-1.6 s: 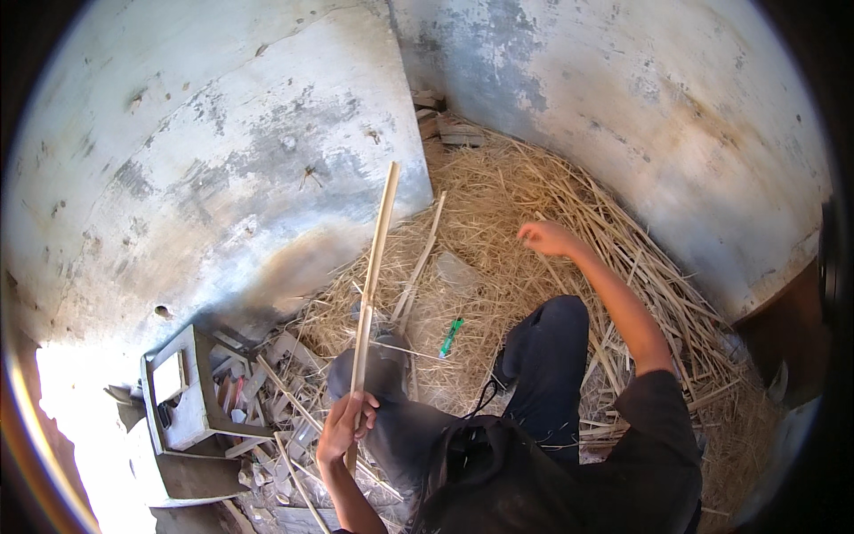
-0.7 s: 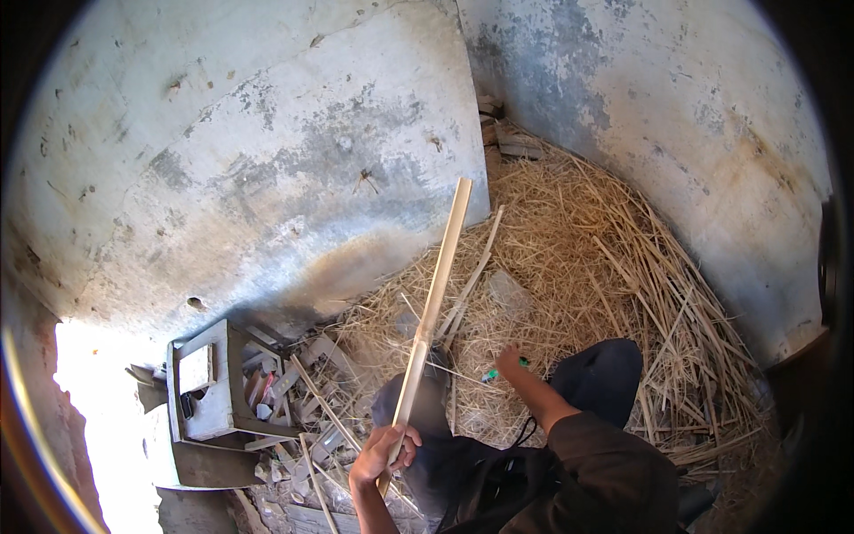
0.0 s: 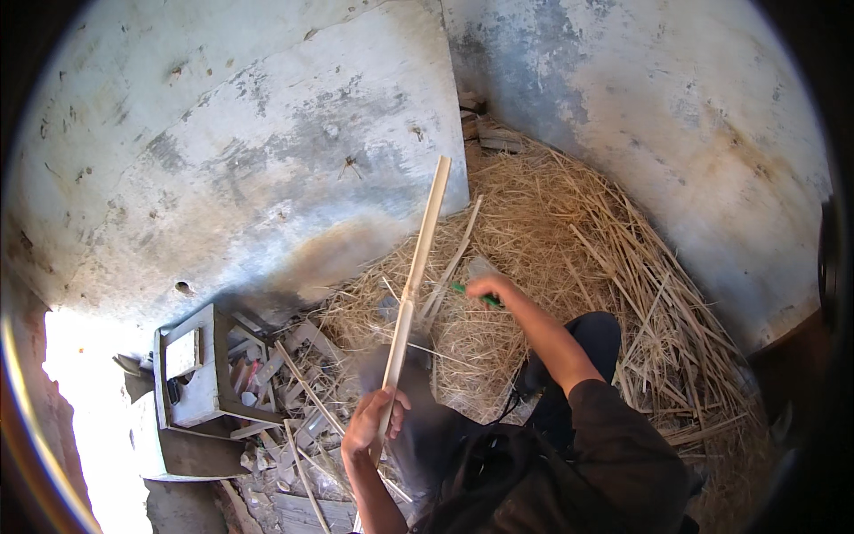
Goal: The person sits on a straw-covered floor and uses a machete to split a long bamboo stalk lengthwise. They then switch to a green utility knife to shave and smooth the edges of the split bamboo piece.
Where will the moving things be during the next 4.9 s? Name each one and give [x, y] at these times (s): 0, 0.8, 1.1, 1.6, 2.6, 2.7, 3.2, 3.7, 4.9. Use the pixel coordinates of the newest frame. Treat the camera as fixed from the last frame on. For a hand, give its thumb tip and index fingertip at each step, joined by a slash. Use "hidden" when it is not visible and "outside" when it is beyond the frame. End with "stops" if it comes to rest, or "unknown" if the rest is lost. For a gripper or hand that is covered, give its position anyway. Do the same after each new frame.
split bamboo strip: [407, 304] [435, 287] [433, 289] [427, 295] [415, 294] [417, 293] [425, 292] [413, 299] [433, 283]
green utility knife: [478, 294] [516, 222] [479, 241] [471, 245] [475, 250] [459, 268] [488, 248] [497, 227] [498, 241]
left hand: [386, 386]/[407, 407] [416, 384]/[424, 409] [420, 379]/[427, 402] [415, 384]/[427, 405] [407, 381]/[419, 400] [410, 379]/[422, 397] [411, 378]/[421, 398] [404, 386]/[419, 396] [414, 378]/[422, 403]
right hand: [470, 295]/[474, 299] [488, 220]/[484, 241] [451, 260]/[456, 265] [448, 255]/[453, 266] [450, 274]/[452, 271] [439, 294]/[441, 295] [465, 255]/[458, 263] [480, 230]/[482, 230] [476, 226]/[465, 246]

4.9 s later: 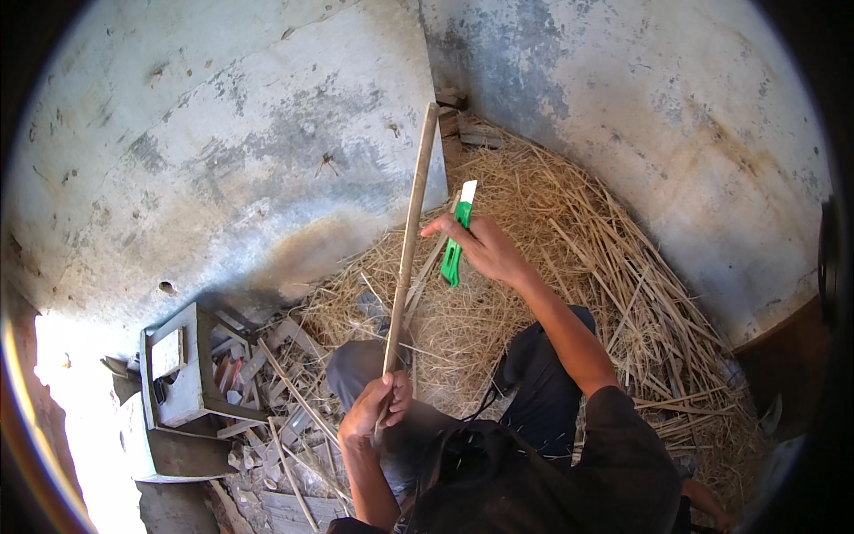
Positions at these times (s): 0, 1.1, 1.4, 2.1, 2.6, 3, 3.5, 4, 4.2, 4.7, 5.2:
split bamboo strip: [403, 278] [417, 289] [412, 293] [415, 287] [413, 290] [403, 297] [404, 303] [404, 307] [400, 311] [399, 340] [412, 325]
green utility knife: [458, 234] [460, 234] [459, 258] [442, 300] [440, 305] [433, 309] [430, 314] [431, 318] [428, 322] [490, 245] [436, 342]
left hand: [384, 373]/[395, 398] [422, 326]/[415, 322] [413, 325]/[416, 318] [409, 326]/[415, 311] [408, 333]/[417, 322] [401, 337]/[412, 325] [401, 345]/[416, 336] [400, 353]/[417, 348] [399, 358]/[411, 349] [400, 377]/[407, 375] [405, 368]/[420, 357]
right hand: [444, 221]/[435, 240] [433, 240]/[418, 236] [455, 267]/[448, 269] [435, 313]/[429, 287] [433, 320]/[431, 294] [427, 320]/[430, 297] [427, 326]/[429, 303] [426, 328]/[430, 309] [425, 332]/[428, 312] [481, 255]/[482, 243] [433, 355]/[432, 331]

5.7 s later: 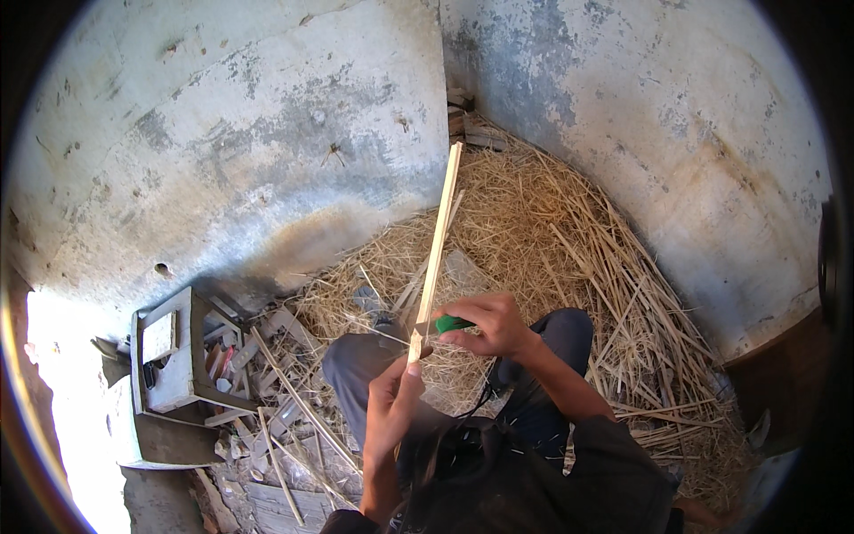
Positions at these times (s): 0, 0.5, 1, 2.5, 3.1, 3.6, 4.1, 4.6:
split bamboo strip: [422, 320] [430, 341] [423, 340] [429, 322] [429, 322] [426, 354] [429, 327] [432, 328]
green utility knife: [448, 324] [465, 302] [457, 295] [454, 335] [454, 332] [525, 241] [454, 335] [461, 328]
left hand: [416, 366]/[428, 351] [423, 375]/[435, 363] [417, 378]/[430, 367] [419, 371]/[432, 357] [415, 371]/[435, 375] [412, 391]/[430, 397] [418, 377]/[429, 378] [419, 380]/[430, 380]
right hand: [441, 340]/[443, 313] [454, 319]/[461, 293] [449, 308]/[455, 283] [451, 348]/[452, 326] [452, 341]/[456, 319] [511, 248]/[514, 236] [449, 346]/[452, 324] [457, 336]/[462, 312]

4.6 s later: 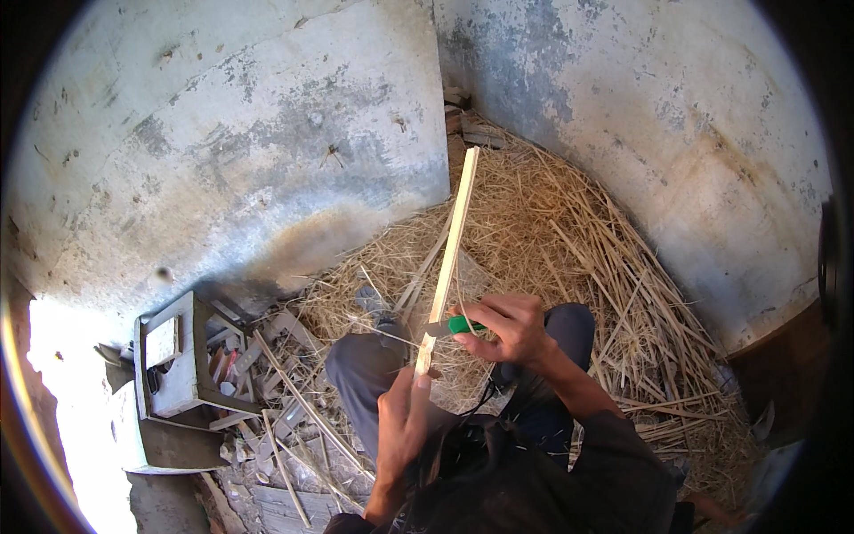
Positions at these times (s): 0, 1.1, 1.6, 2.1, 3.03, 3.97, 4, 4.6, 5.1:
split bamboo strip: [432, 326] [405, 355] [432, 325] [431, 336] [416, 322] [426, 321] [426, 321] [425, 343] [415, 368]
green utility knife: [462, 324] [527, 209] [457, 327] [508, 255] [454, 338] [451, 336] [451, 334] [488, 276] [542, 208]
left hand: [421, 378]/[432, 378] [407, 388]/[404, 386] [429, 375]/[425, 374] [414, 383]/[439, 390] [418, 374]/[427, 366] [424, 381]/[419, 366] [423, 381]/[418, 366] [420, 394]/[416, 382] [410, 410]/[419, 408]
right hand: [458, 333]/[462, 309] [516, 216]/[519, 208] [454, 337]/[456, 314] [496, 267]/[496, 250] [450, 347]/[453, 324] [448, 342]/[455, 322] [449, 342]/[456, 321] [482, 282]/[491, 263] [538, 206]/[535, 205]

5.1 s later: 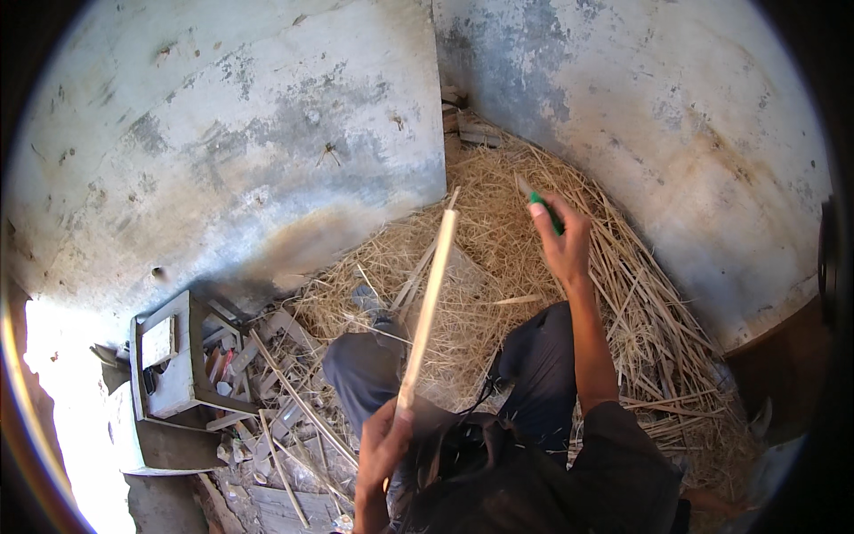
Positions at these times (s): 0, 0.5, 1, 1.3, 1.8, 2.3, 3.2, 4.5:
split bamboo strip: [414, 367] [432, 365] [435, 397] [417, 361] [427, 321] [434, 324] [432, 361] [429, 350]
green utility knife: [540, 207] [533, 257] [531, 306] [518, 272] [446, 347] [454, 346] [542, 243] [536, 240]
left hand: [409, 410]/[418, 408] [410, 421]/[422, 414] [391, 448]/[412, 447] [395, 419]/[410, 416] [421, 378]/[425, 375] [425, 376]/[431, 393] [417, 408]/[419, 423] [415, 394]/[424, 412]
right hand: [537, 205]/[533, 203] [497, 279]/[488, 249] [470, 373]/[477, 319] [507, 290]/[484, 275] [444, 357]/[446, 334] [449, 354]/[455, 333] [525, 248]/[526, 235] [509, 263]/[513, 251]

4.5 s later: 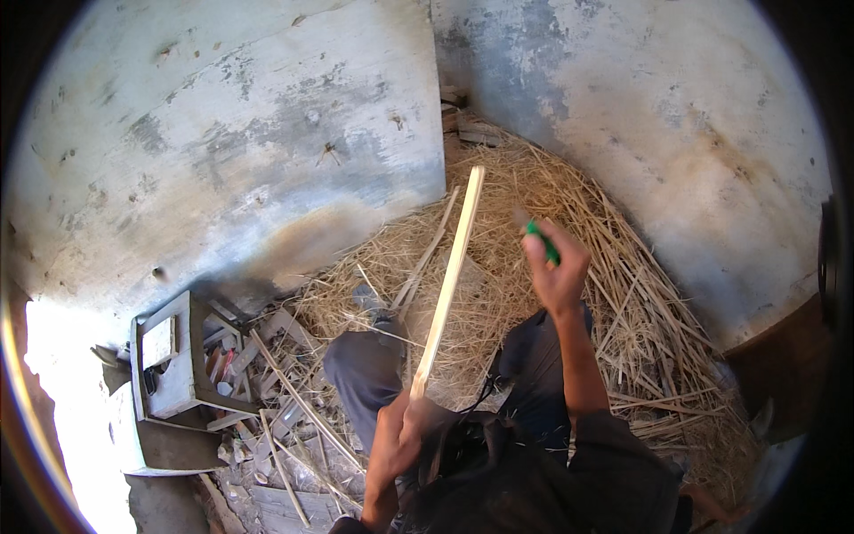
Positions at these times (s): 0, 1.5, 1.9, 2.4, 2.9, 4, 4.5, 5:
split bamboo strip: [431, 347] [433, 324] [434, 325] [423, 344] [419, 325] [438, 325] [435, 328] [435, 333]
green utility knife: [538, 238] [453, 348] [455, 345] [519, 281] [489, 320] [460, 349] [461, 345] [464, 340]
left hand: [417, 390]/[425, 409] [426, 380]/[430, 368] [425, 381]/[429, 370] [412, 390]/[422, 411] [395, 367]/[414, 410] [426, 381]/[441, 390] [426, 378]/[440, 392] [425, 379]/[429, 405]
right hand: [510, 260]/[514, 248] [449, 359]/[458, 334] [452, 357]/[461, 332] [506, 283]/[511, 268] [471, 330]/[477, 310] [451, 361]/[461, 333] [454, 353]/[463, 332] [459, 349]/[469, 327]

